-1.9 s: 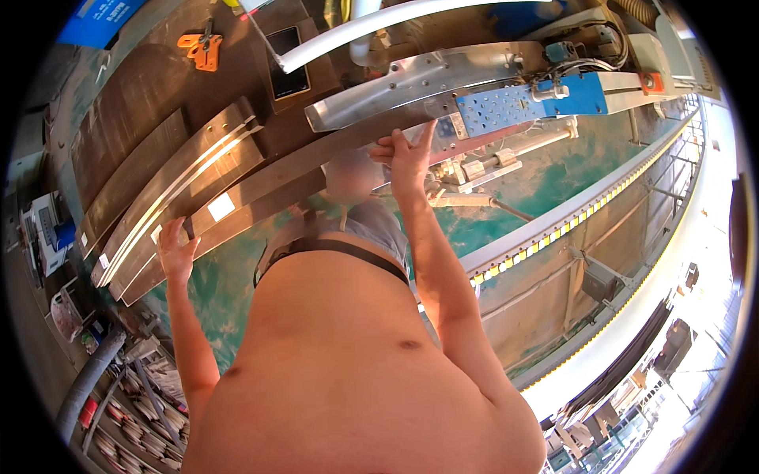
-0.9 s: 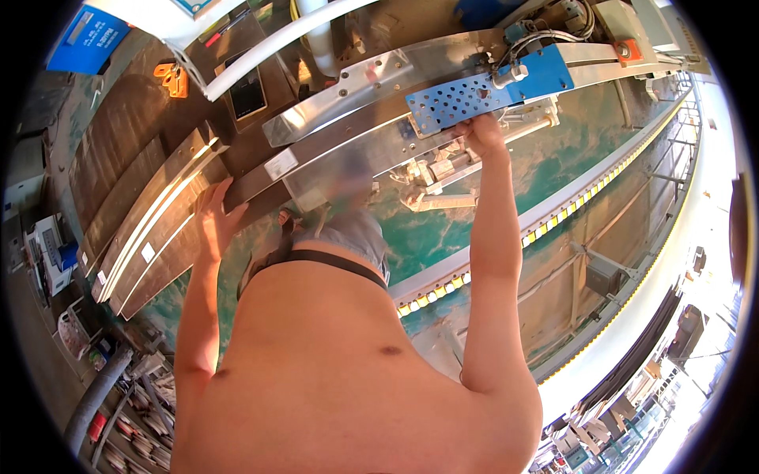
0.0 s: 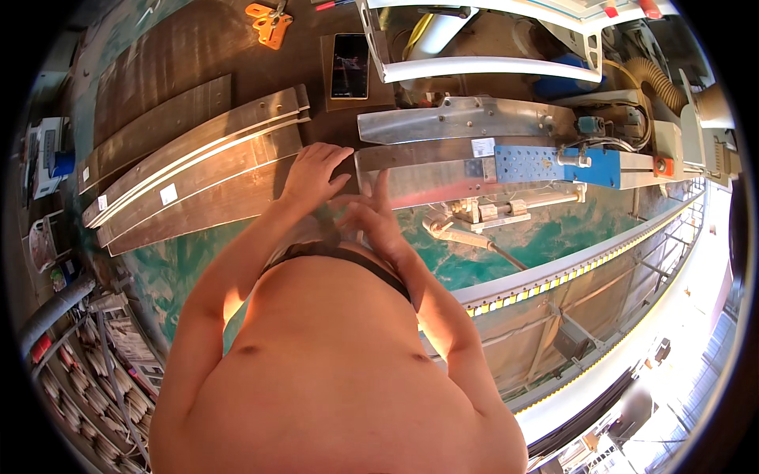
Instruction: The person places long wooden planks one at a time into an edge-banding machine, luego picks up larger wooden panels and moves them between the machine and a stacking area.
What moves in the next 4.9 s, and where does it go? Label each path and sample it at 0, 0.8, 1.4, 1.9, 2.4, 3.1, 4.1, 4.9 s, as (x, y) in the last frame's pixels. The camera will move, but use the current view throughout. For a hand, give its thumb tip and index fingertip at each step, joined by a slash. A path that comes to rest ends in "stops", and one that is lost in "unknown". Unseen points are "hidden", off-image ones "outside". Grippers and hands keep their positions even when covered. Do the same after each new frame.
long dark wooden plank: (184, 142) (186, 142) (312, 165) (328, 163) (344, 160) (347, 160) (379, 154) (452, 143)
left hand: (345, 176)/(349, 149) (144, 190)/(137, 159) (204, 210)/(198, 182) (278, 189)/(287, 158) (299, 185)/(310, 156) (300, 186)/(309, 155) (222, 210)/(208, 175) (284, 182)/(291, 154)
right hand: (358, 204)/(388, 172) (474, 169)/(461, 155) (432, 217)/(432, 200) (424, 185)/(444, 173) (421, 167)/(455, 163) (419, 163)/(450, 162) (476, 163)/(469, 156) (422, 182)/(423, 166)

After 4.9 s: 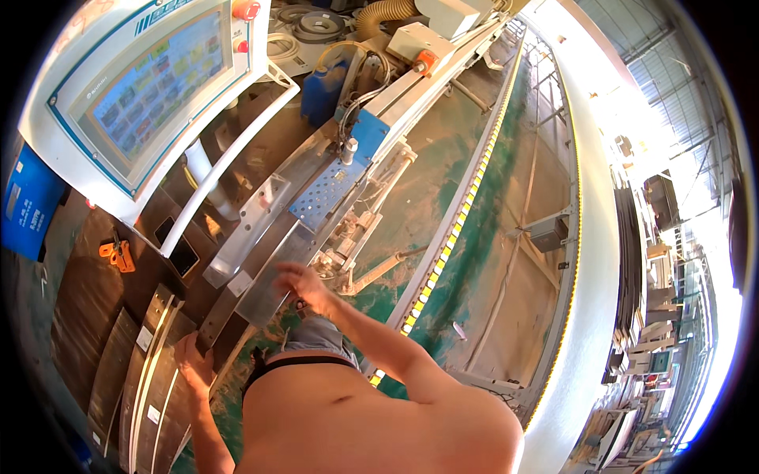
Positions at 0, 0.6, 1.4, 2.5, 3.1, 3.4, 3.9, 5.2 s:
long dark wooden plank: (280, 231) (310, 195) hidden hidden hidden hidden hidden hidden
long dark wooden plank: (134, 367) (134, 367) (140, 375) (207, 327) (215, 322) (211, 322) (215, 312) (254, 243)
left hand: (210, 355)/(196, 333) (236, 307)/(218, 284) (148, 406)/(127, 388) (224, 333)/(220, 312) (225, 344)/(204, 324) (192, 412)/(164, 397) (178, 437)/(158, 419) (230, 326)/(210, 306)
right hand: (285, 276)/(280, 264) (252, 316)/(263, 282) (309, 225)/(303, 222) (275, 280)/(293, 250) (273, 271)/(297, 244) (272, 274)/(296, 245) (283, 263)/(302, 234) (270, 322)/(265, 298)

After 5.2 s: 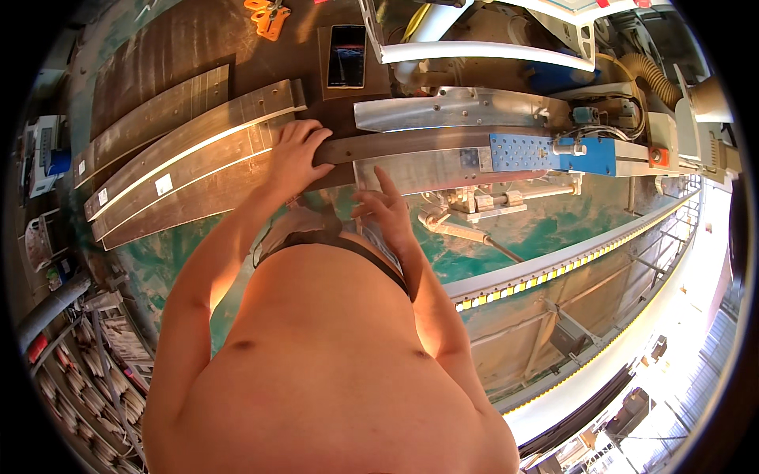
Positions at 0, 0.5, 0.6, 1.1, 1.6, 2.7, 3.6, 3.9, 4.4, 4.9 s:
long dark wooden plank: (465, 139) (529, 128) (529, 128) hidden hidden hidden hidden hidden hidden hidden
long dark wooden plank: (181, 139) (181, 139) (181, 139) (184, 137) (258, 165) (324, 159) (327, 158) (323, 158) (383, 148) (429, 141)
left hand: (329, 166)/(331, 133) (312, 143)/(305, 108) (254, 143)/(241, 107) (154, 174)/(152, 140) (210, 195)/(214, 158) (309, 180)/(311, 144) (164, 218)/(161, 188) (160, 219)/(160, 189) (213, 200)/(213, 166) (274, 183)/(281, 143)
right hand: (370, 196)/(380, 171) (383, 182)/(405, 157) (399, 182)/(417, 155) (459, 168)/(476, 151) (425, 214)/(426, 196) (411, 162)/(447, 164) (410, 164)/(445, 162) (414, 170)/(449, 162) (483, 158)/(477, 151) (486, 166)/(486, 157)

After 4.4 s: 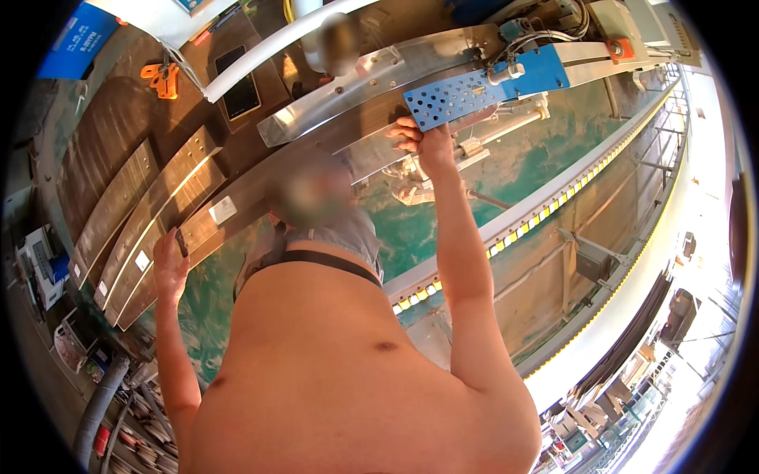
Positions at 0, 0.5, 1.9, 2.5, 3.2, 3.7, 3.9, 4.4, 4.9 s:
long dark wooden plank: (311, 150) (351, 127) hidden hidden hidden hidden hidden hidden hidden
long dark wooden plank: (160, 231) (160, 231) (160, 231) (152, 264) (213, 242) (254, 194) (264, 180) stops
left hand: (187, 257)/(175, 229) (228, 223)/(216, 188) (162, 234)/(136, 208) (215, 233)/(196, 218) (201, 270)/(174, 244) (211, 242)/(191, 213) (215, 232)/(195, 202) (219, 235)/(198, 206) (218, 237)/(198, 208)
right hand: (422, 116)/(414, 112) (427, 124)/(425, 115) (390, 138)/(410, 119) (247, 201)/(225, 181) (353, 180)/(331, 156) (378, 160)/(393, 144) (361, 150)/(393, 133) (358, 144)/(396, 130) (354, 149)/(392, 133)

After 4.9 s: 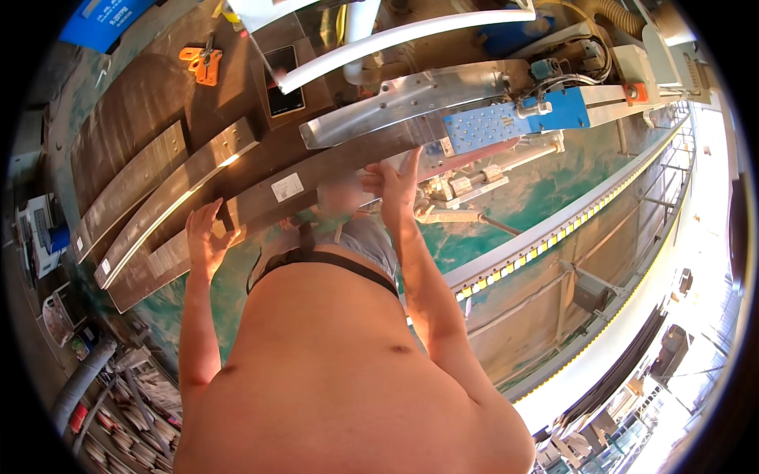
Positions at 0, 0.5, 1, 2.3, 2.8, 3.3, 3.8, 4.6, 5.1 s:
long dark wooden plank: (302, 179) (365, 152) (430, 128) (509, 101) hidden hidden hidden hidden hidden
long dark wooden plank: (164, 192) (164, 192) (164, 192) (164, 192) (164, 198) (230, 220) (286, 188) (300, 178) (300, 178)
left hand: (237, 231)/(222, 199) (219, 242)/(198, 209) (233, 234)/(217, 200) (201, 198)/(181, 167) (182, 202)/(171, 170) (267, 224)/(261, 187) (229, 233)/(212, 194) (228, 235)/(214, 202) (230, 236)/(213, 204)
right hand: (386, 163)/(422, 152) (438, 147)/(436, 139) (492, 132)/(492, 121) (383, 187)/(392, 162) (430, 153)/(435, 143) (394, 215)/(393, 197) (388, 184)/(417, 167) (388, 166)/(425, 151) (388, 166)/(425, 152)

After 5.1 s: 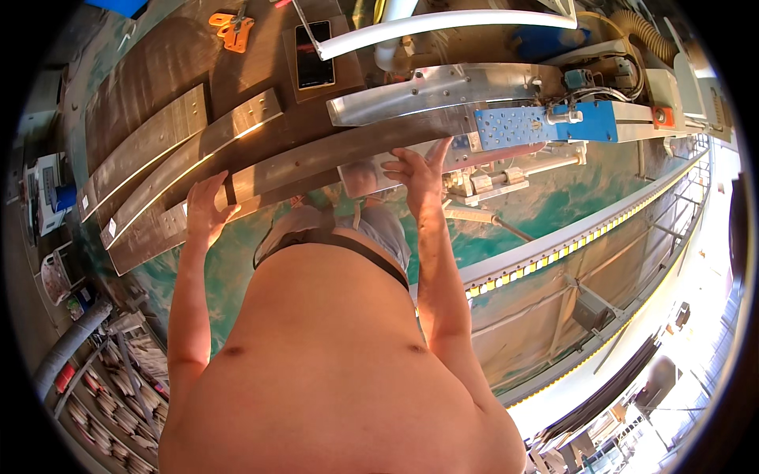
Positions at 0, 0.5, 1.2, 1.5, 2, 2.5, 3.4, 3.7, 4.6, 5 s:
long dark wooden plank: (320, 154) (353, 143) (399, 130) (436, 124) (497, 111) (497, 111) hidden hidden hidden hidden
long dark wooden plank: (178, 159) (178, 159) (178, 159) (178, 159) (178, 159) (193, 176) (355, 161) (340, 151) (324, 155) (327, 153)
left hand: (240, 207)/(227, 172) (267, 196)/(259, 159) (255, 200)/(249, 166) (296, 181)/(294, 147) (319, 150)/(315, 116) (268, 157)/(263, 124) (272, 188)/(265, 139) (253, 189)/(256, 147) (255, 199)/(242, 161) (194, 231)/(174, 195)
right hand: (411, 154)/(448, 145) (451, 145)/(469, 135) (502, 144)/(503, 130) (398, 180)/(404, 163) (352, 188)/(381, 154) (422, 157)/(443, 141) (428, 166)/(428, 153) (393, 161)/(426, 150) (420, 143)/(453, 142) (421, 147)/(454, 143)

